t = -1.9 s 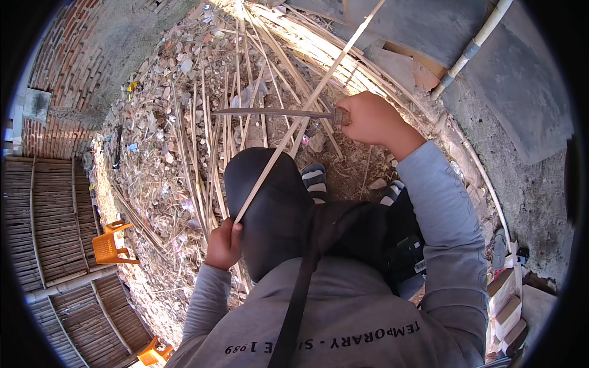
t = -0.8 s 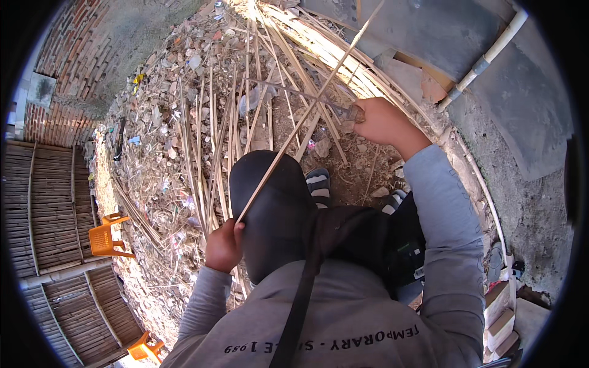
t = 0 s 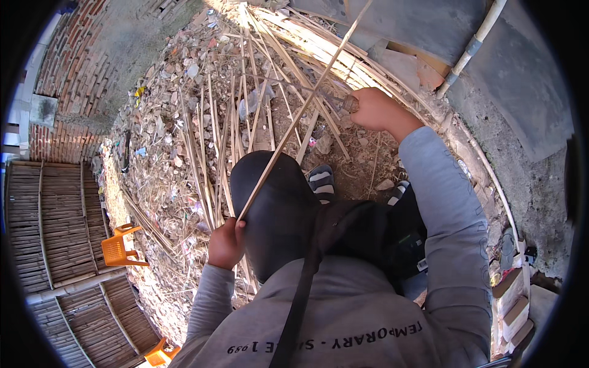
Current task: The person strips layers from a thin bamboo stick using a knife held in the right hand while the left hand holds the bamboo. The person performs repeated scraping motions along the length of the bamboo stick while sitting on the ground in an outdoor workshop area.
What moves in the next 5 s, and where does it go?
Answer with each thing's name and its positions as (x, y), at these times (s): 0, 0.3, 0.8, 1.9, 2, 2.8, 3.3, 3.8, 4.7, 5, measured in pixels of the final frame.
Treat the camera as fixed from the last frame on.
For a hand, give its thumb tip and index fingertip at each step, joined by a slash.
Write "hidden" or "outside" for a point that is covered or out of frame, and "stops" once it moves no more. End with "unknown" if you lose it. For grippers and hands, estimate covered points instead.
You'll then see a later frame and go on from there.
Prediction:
long knife with wooden handle: (308, 89) (291, 113) (301, 100) (293, 111) (281, 134) (297, 93) (283, 120) (285, 122) (287, 110) (291, 106)
long thin bamboo strip: (306, 104) (302, 112) (312, 116) (324, 113) (324, 116) (319, 108) stops
right hand: (355, 116)/(351, 103) (349, 129)/(349, 119) (354, 125)/(350, 114) (353, 127)/(347, 117) (345, 137)/(339, 128) (351, 120)/(349, 111) (342, 134)/(342, 125) (345, 132)/(341, 123) (348, 126)/(343, 120) (348, 125)/(345, 116)

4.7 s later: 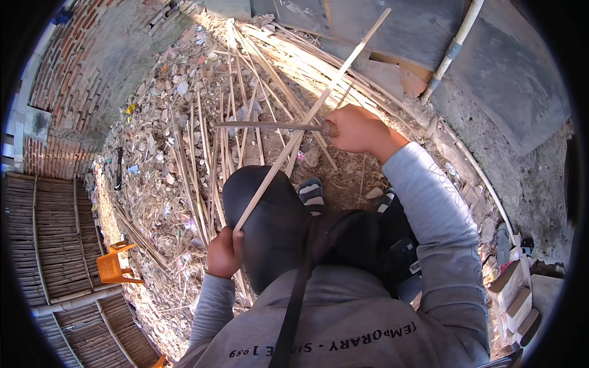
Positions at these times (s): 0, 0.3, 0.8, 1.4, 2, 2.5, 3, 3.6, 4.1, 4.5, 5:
long knife with wooden handle: (278, 124) (282, 120) (277, 132) (279, 129) (281, 122) (281, 123) (281, 123) (299, 96) (283, 117) (284, 128) (282, 137)
left hand: (241, 231)/(232, 239) (240, 231)/(232, 240) (240, 231)/(232, 240) (241, 231)/(231, 240) (241, 231)/(232, 240) (240, 231)/(232, 240) (241, 231)/(231, 240) (241, 230)/(232, 239) (238, 229)/(231, 239) (235, 248)/(230, 259) (238, 251)/(235, 260)
right hand: (338, 138)/(332, 132) (337, 137)/(334, 129) (336, 141)/(329, 131) (337, 138)/(332, 130) (339, 136)/(334, 128) (340, 136)/(334, 127) (340, 137)/(334, 128) (343, 124)/(348, 112) (340, 133)/(341, 121) (343, 135)/(341, 123) (344, 137)/(339, 123)

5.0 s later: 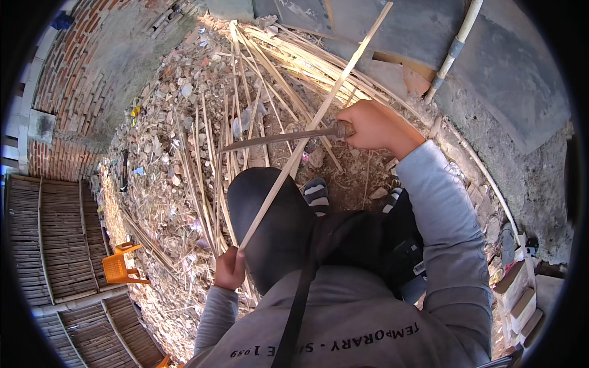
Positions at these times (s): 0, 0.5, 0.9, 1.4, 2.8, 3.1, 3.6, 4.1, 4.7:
long knife with wooden handle: (288, 137) (367, 26) (381, 29) (357, 21) (304, 104) (325, 91) (320, 91) (295, 126) (338, 81)
long thin bamboo strip: (312, 127) (327, 118) (323, 116) (327, 109) (310, 130) (309, 135) (304, 133) (306, 142) (310, 145)
left hand: (243, 251)/(240, 260) (239, 246)/(234, 249) (237, 244)/(230, 243) (251, 238)/(238, 237) (248, 241)/(240, 249) (248, 241)/(240, 248) (243, 238)/(239, 248) (240, 239)/(234, 251) (238, 235)/(233, 246)
right hand: (350, 137)/(345, 124) (357, 89)/(358, 85) (361, 86)/(367, 83) (352, 95)/(352, 93) (354, 129)/(353, 120) (356, 130)/(352, 119) (357, 125)/(359, 115) (355, 132)/(353, 121) (368, 120)/(366, 109)

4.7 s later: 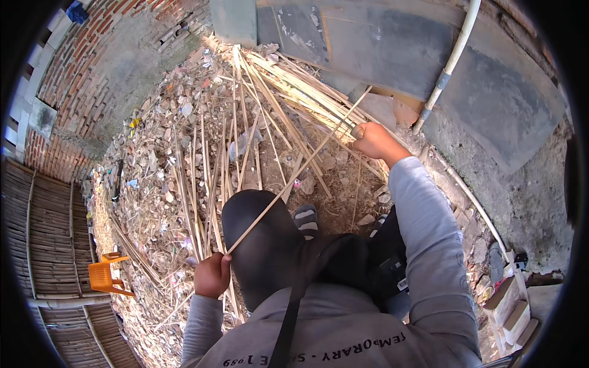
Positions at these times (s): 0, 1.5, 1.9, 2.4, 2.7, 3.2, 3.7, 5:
long knife with wooden handle: (327, 112) (328, 108) (326, 112) (304, 133) (326, 118) (323, 119) (297, 136) (340, 67)
long thin bamboo strip: (298, 172) (294, 162) (291, 169) (296, 178) (298, 178) (299, 175) (298, 172) (275, 152)
right hand: (353, 148)/(351, 138) (353, 143)/(352, 136) (354, 143)/(353, 137) (350, 154)/(348, 145) (356, 150)/(354, 142) (355, 150)/(353, 140) (348, 154)/(344, 145) (357, 117)/(365, 102)

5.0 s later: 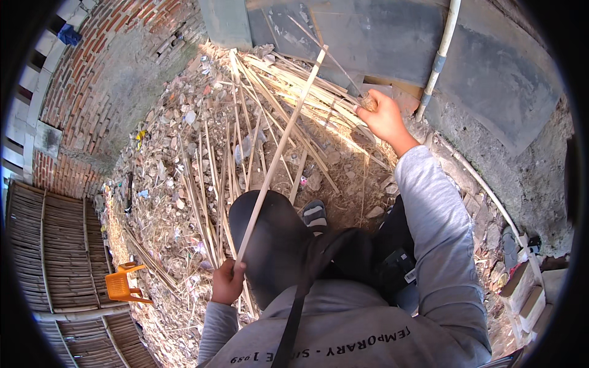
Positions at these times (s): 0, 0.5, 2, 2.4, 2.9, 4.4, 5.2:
long knife with wooden handle: (335, 62) (285, 145) (319, 116) (324, 116) (297, 125) (318, 118) (297, 124)
long thin bamboo strip: (279, 152) (289, 164) (296, 171) (296, 174) (295, 176) (295, 177) (294, 165)
right hand: (357, 110)/(364, 95) (341, 155)/(332, 142) (346, 140)/(346, 131) (352, 137)/(348, 126) (350, 143)/(344, 133) stops

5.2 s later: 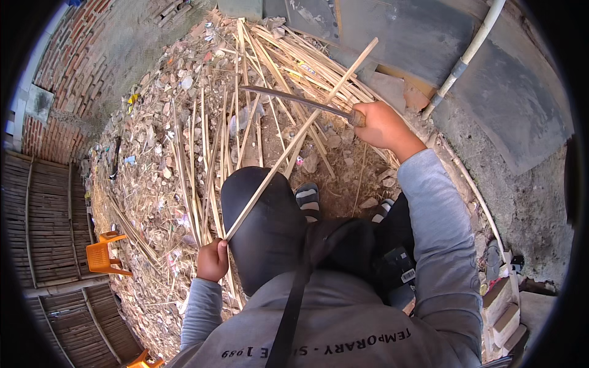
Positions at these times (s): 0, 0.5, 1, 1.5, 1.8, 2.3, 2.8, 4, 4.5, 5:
long knife with wooden handle: (304, 101) (322, 94) (300, 107) (286, 131) (304, 99) (290, 118) (304, 104) (308, 104) (284, 118) (290, 117)
long thin bamboo strip: (294, 144) (288, 145) (290, 157) (294, 161) (294, 153) (292, 158) (294, 151) (292, 162) (287, 146) (283, 146)
left hand: (223, 239)/(223, 250) (224, 241)/(224, 250) (221, 242)/(218, 251) (222, 241)/(216, 251) (224, 240)/(219, 249) (224, 242)/(217, 252) (224, 239)/(218, 240) (233, 227)/(224, 239) (229, 227)/(223, 239) (233, 231)/(228, 244)
right hand: (357, 130)/(352, 120) (353, 126)/(351, 118) (350, 134)/(348, 124) (347, 144)/(345, 133) (350, 132)/(349, 120) (347, 138)/(345, 129) (348, 133)/(349, 120) (347, 137)/(347, 125) (341, 139)/(340, 130) (341, 143)/(340, 135)

